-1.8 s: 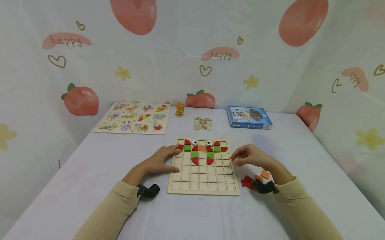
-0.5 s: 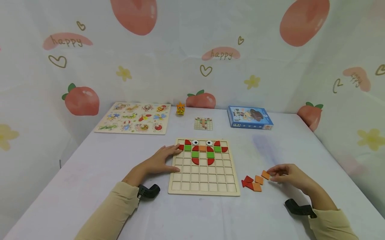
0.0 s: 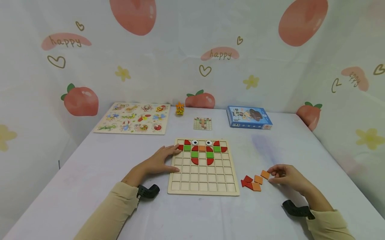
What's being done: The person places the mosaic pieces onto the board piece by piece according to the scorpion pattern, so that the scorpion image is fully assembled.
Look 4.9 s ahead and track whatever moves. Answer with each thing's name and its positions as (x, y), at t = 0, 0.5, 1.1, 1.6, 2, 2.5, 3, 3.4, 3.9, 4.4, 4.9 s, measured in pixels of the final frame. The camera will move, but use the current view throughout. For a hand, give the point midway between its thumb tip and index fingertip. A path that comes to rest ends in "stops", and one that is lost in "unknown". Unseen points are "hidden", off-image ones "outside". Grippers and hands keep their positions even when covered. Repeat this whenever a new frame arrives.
orange square tile: (265, 175) (265, 174) (264, 172) (261, 170) (248, 161) (229, 152) (209, 148) (203, 150) (203, 152) stops
right hand: (267, 179) (266, 177) (264, 175) (259, 169) (247, 160) (228, 152) (207, 148) (200, 149) (200, 152) stops

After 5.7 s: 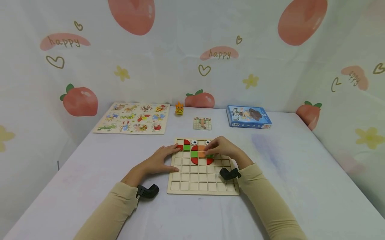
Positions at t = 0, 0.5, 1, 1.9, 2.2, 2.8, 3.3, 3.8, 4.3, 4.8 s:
orange square tile: (258, 178) (258, 178) (258, 178) (258, 178) (258, 178) (258, 178) (258, 176) (249, 167) (228, 161) (210, 161)
right hand: (203, 153) (216, 153) (235, 160) (255, 174) (256, 179) (257, 181) (257, 179) (247, 168) (227, 161) (209, 160)

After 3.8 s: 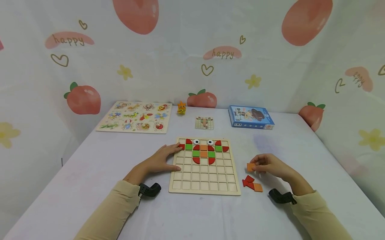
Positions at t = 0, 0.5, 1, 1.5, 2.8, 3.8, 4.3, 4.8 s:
orange square tile: (251, 167) (230, 161) (212, 160) (205, 159) stops
right hand: (249, 168) (228, 161) (211, 160) (203, 159) (203, 161) (211, 158) (230, 162) (248, 173)

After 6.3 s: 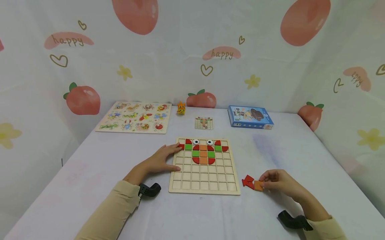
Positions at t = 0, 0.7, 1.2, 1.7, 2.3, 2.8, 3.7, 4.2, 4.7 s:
orange square tile: (259, 185) (240, 177) (216, 169) (205, 166) stops
right hand: (258, 185) (238, 175) (216, 166) (205, 164) (203, 165) (203, 168) (210, 158) (231, 165) (244, 174)

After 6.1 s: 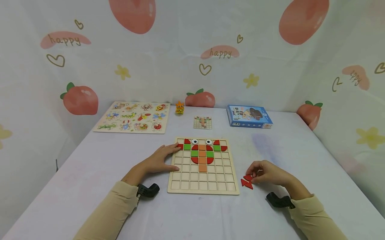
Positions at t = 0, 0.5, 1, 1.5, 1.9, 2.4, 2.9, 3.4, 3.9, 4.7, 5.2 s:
red quarter-circle tile: (248, 177) (249, 177) (244, 171) (224, 171) (209, 172) (204, 174) stops
right hand: (248, 180) (248, 180) (243, 172) (223, 170) (207, 171) (202, 172) (202, 175) (202, 177) (202, 176) (203, 176) (220, 169)

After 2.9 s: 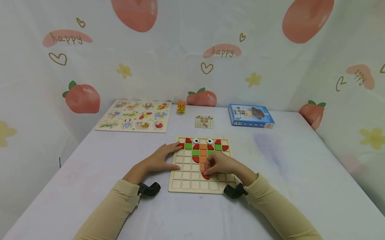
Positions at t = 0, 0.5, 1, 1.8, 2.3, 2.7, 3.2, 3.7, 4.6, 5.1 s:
small red triangle tile: (244, 182) (244, 182) (244, 182) (244, 182) (244, 182) (244, 182) (244, 182) (245, 180) (226, 172) (215, 176)
right hand: (203, 174) (203, 176) (203, 176) (204, 175) (221, 169) (237, 175) (242, 182) (243, 183) (225, 171) (213, 175)

